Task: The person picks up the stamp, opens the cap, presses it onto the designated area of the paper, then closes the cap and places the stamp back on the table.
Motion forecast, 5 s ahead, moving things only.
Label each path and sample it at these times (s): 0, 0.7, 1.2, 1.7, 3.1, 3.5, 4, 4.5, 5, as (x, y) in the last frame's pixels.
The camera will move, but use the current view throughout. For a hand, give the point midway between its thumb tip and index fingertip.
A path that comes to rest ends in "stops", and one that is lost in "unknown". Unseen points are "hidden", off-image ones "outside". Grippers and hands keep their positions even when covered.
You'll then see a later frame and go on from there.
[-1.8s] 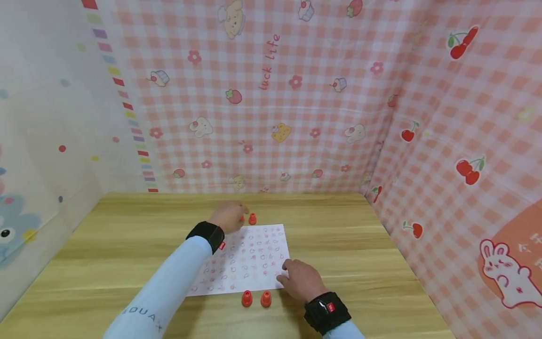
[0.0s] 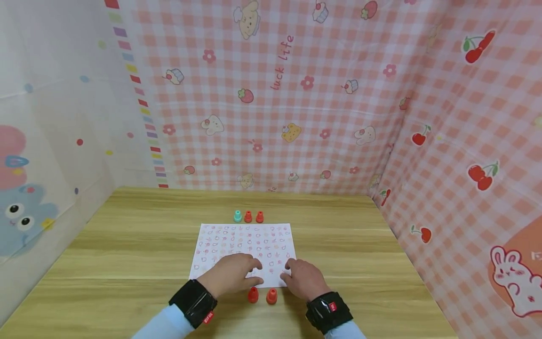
red stamp: (253, 296) (254, 296) (250, 292) (255, 268) (263, 258) (263, 254) (260, 252) (253, 260) (249, 273)
left hand: (261, 271) (256, 292) (252, 289) (258, 266) (266, 257) (266, 254) (262, 251) (257, 259) (252, 272)
right hand: (282, 269) (281, 271) (281, 270) (277, 262) (266, 249) (269, 249) stops

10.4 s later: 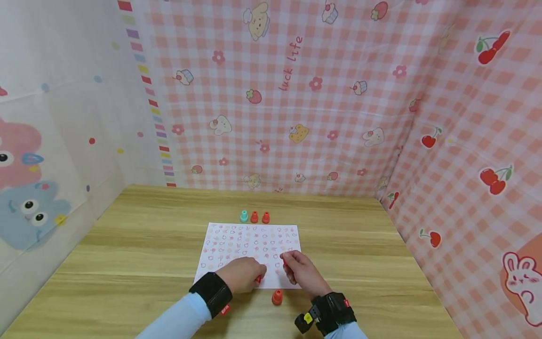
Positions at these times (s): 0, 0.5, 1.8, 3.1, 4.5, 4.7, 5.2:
red stamp: (258, 280) (255, 255) (273, 250) (271, 246) (237, 225) (235, 221) (232, 213)
left hand: (260, 278) (260, 256) (275, 249) (274, 245) (243, 225) (241, 222) (238, 214)
right hand: (281, 251) (281, 249) (277, 246) (281, 244) (288, 261) stops

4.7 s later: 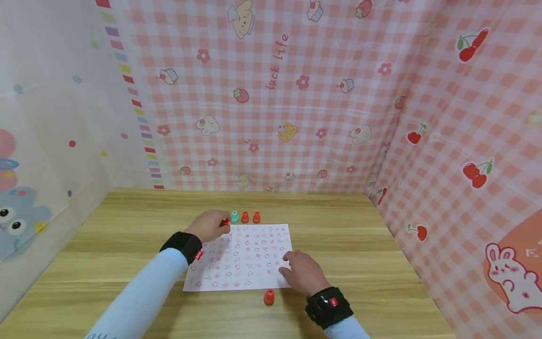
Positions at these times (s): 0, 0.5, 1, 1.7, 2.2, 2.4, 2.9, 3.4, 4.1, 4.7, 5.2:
left hand: (231, 223) (227, 215) (227, 212) (229, 215) (228, 212) (226, 210) (221, 210) (226, 221) (249, 244) (274, 281) (272, 292)

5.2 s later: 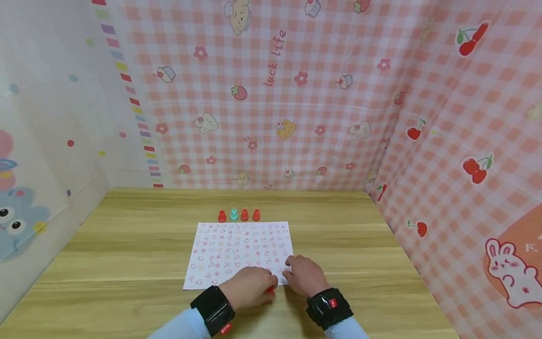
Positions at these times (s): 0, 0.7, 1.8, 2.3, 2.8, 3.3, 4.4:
orange-red stamp: (270, 292) (270, 294) (264, 262) (266, 259) (267, 258) (264, 252) (258, 267)
left hand: (272, 289) (269, 290) (266, 261) (268, 258) (269, 257) (266, 250) (262, 265)
right hand: (284, 265) (282, 266) (274, 258) (270, 252) (269, 251) (272, 246) (274, 245)

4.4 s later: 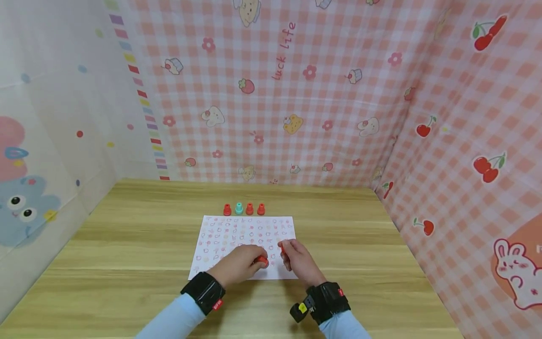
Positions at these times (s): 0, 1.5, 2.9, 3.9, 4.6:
left hand: (266, 260) (263, 269) stops

